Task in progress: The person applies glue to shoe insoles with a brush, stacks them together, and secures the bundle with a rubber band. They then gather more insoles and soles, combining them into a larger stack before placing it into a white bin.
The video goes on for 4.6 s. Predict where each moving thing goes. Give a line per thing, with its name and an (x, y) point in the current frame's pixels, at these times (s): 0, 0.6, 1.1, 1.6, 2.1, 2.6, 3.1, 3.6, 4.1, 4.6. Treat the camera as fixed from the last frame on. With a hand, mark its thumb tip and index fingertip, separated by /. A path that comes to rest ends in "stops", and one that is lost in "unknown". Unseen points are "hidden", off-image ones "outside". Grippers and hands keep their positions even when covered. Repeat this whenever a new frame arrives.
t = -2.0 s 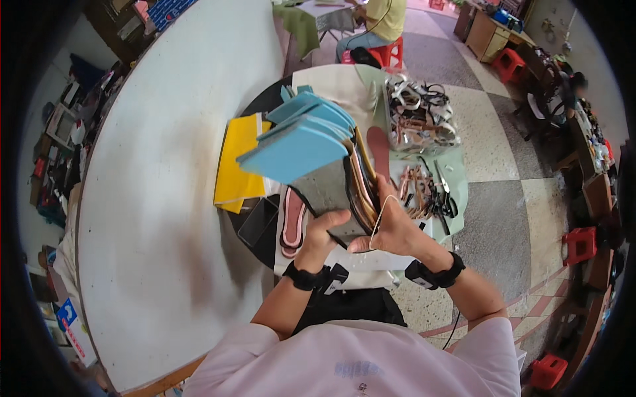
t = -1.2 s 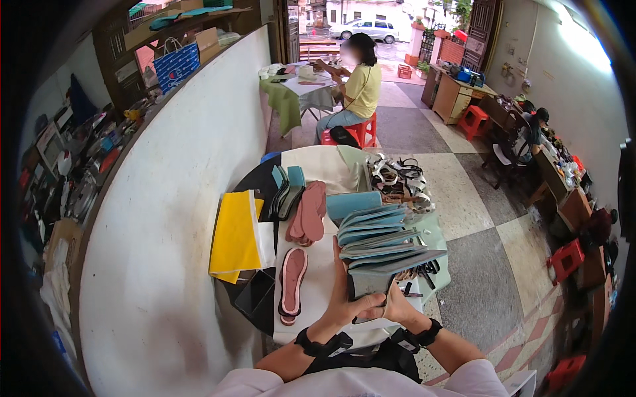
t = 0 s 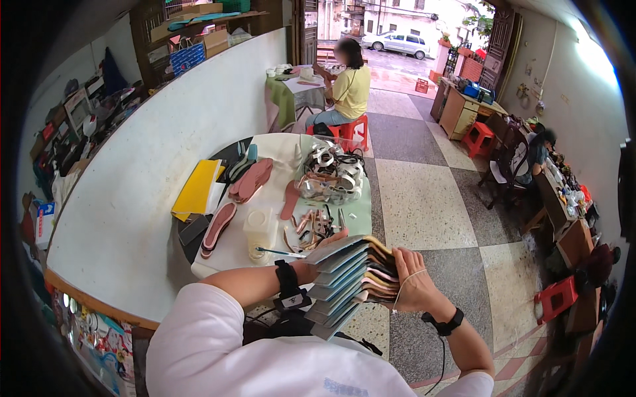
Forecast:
stack of multicolored insoles: (358, 276) (348, 272) (361, 255) (366, 274) (389, 262) (416, 221) (423, 207) (437, 209) (426, 211) (436, 167)
thin rubber band: (404, 284) (398, 256) (415, 229) (407, 251) (428, 234) (445, 202) (454, 192) (451, 180) (429, 184) (435, 164)
left hand: (338, 231)/(358, 244) (337, 217)/(366, 243) (343, 219)/(366, 237) (351, 255)/(380, 266) (368, 256)/(394, 257) (393, 225)/(419, 218) (406, 217)/(426, 207) (419, 217)/(435, 219) (417, 210)/(427, 215) (429, 170)/(436, 166)
right hand: (385, 301)/(398, 247) (394, 266)/(373, 234) (395, 242)/(374, 219) (385, 264)/(360, 254) (411, 262)/(421, 207) (435, 187)/(448, 191) (454, 165)/(434, 178) (446, 178)/(429, 197) (433, 189)/(440, 198) (481, 150)/(470, 143)

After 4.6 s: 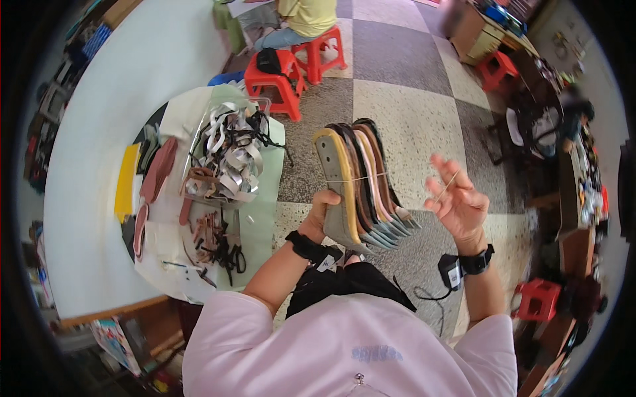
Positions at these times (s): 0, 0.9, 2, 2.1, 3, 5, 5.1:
stack of multicolored insoles: (358, 187) (330, 66) (282, 45) (278, 49) (205, 91) (204, 103) (204, 102)
thin rubber band: (358, 180) (330, 69) (270, 44) (266, 48) hidden hidden hidden
thin rubber band: (447, 186) (368, 52) hidden hidden hidden hidden hidden
left hand: (334, 199)/(363, 180) (328, 84)/(335, 64) (273, 33)/(276, 38) (266, 35)/(270, 41) (207, 79)/(209, 93) (202, 105)/(206, 106) (203, 104)/(207, 105)
right hand: (463, 199)/(439, 176) (361, 28)/(346, 38) (272, 39)/(271, 53) (268, 45)/(268, 59) (208, 91)/(191, 95) (204, 97)/(195, 107) (204, 96)/(198, 104)

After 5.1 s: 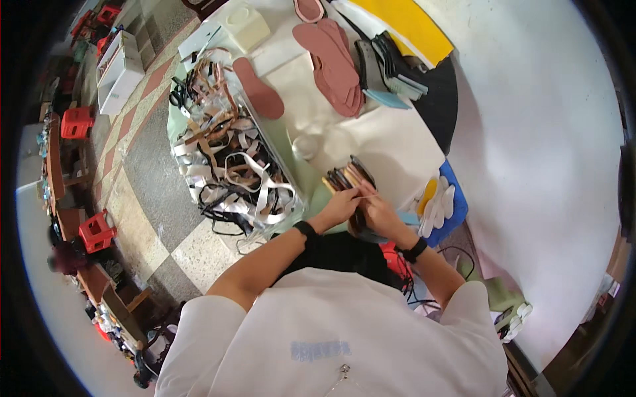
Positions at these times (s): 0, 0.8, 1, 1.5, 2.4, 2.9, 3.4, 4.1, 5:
stack of black-edged gray insoles: (388, 69) (381, 60) (380, 60) (388, 56) (401, 198) (376, 200) (362, 195) (362, 207) (357, 188)
left hand: (360, 192)/(357, 194) (363, 200)/(363, 206) (363, 199)/(363, 206) (362, 201)/(361, 204) (352, 185)/(357, 182) (343, 182)/(346, 172) (340, 167)/(341, 148) (369, 185)/(382, 180) (367, 199)/(379, 188)
right hand: (360, 204)/(357, 187) (356, 68)/(395, 54) (358, 70)/(393, 53) (379, 66)/(398, 51) (405, 216)/(411, 190) (374, 212)/(393, 196) (365, 219)/(380, 204) (355, 229)/(370, 208) (353, 208)/(364, 192)

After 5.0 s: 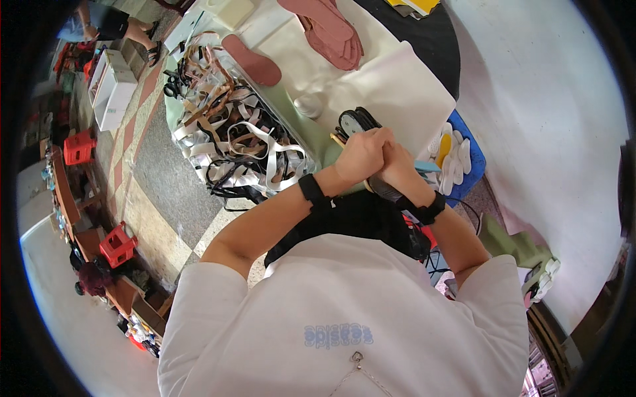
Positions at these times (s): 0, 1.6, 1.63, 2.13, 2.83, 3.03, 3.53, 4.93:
stack of multicolored insoles: (343, 144) (358, 165) (357, 161) (369, 169) (381, 171) (384, 170) (277, 220) (88, 181)
stack of black-edged gray insoles: (370, 141) (375, 151) (375, 151) (381, 153) (399, 161) (412, 164) (294, 216) (82, 172)
thin rubber band: hidden (366, 140) (366, 140) (370, 140) (392, 146) (406, 145) (287, 175) (80, 164)
left hand: (382, 149)/(393, 136) (358, 155)/(362, 158) (358, 161)/(364, 159) (362, 157)/(368, 159) (380, 159)/(383, 160) (389, 161)/(389, 157) (259, 222)/(271, 176) (80, 179)/(86, 170)
right hand: (369, 162)/(378, 145) (381, 151)/(387, 128) (388, 142)/(393, 123) (385, 136)/(386, 134) (399, 146)/(392, 140) (422, 151)/(413, 146) (311, 180)/(310, 172) (80, 168)/(90, 162)

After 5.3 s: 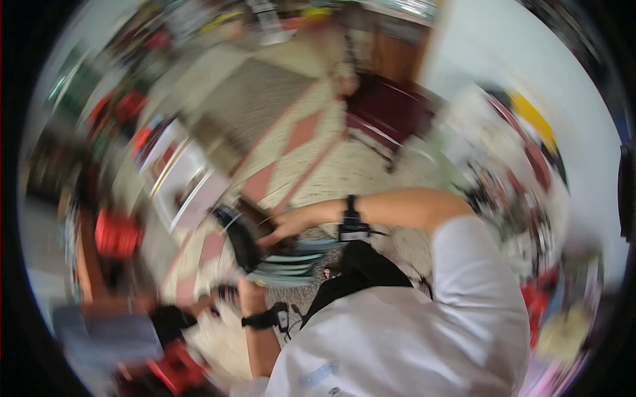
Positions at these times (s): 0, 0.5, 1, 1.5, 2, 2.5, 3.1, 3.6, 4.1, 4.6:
stack of multicolored insoles: (263, 226) (292, 161) (322, 140) (343, 139) (266, 123) (192, 146) (164, 155) (163, 172) (181, 179) (201, 180)
stack of black-edged gray insoles: (248, 248) (266, 160) (298, 134) (323, 130) (248, 128) (192, 130) (160, 142) (160, 179) (179, 184) (194, 177)
thin rubber band: hidden hidden hidden hidden hidden hidden (159, 156) (163, 172) (180, 179) hidden
thin rubber band: (285, 224) (264, 140) (305, 120) (331, 120) (253, 111) (190, 122) (160, 146) (162, 182) (181, 186) (195, 178)
left hand: (249, 253)/(258, 242) (275, 159)/(287, 159) (285, 142)/(296, 143) (315, 130)/(325, 135) (242, 129)/(255, 128) (183, 134)/(193, 136) (159, 150)/(165, 156) (159, 185)/(168, 185) (177, 187)/(184, 190) (192, 180)/(200, 187)
right hand: (260, 244)/(263, 245) (283, 168)/(306, 158) (315, 142)/(318, 147) (332, 140)/(344, 149) (260, 130)/(264, 136) (198, 128)/(206, 130) (159, 138)/(167, 145) (159, 170)/(166, 172) (180, 178)/(184, 182) (197, 173)/(199, 176)

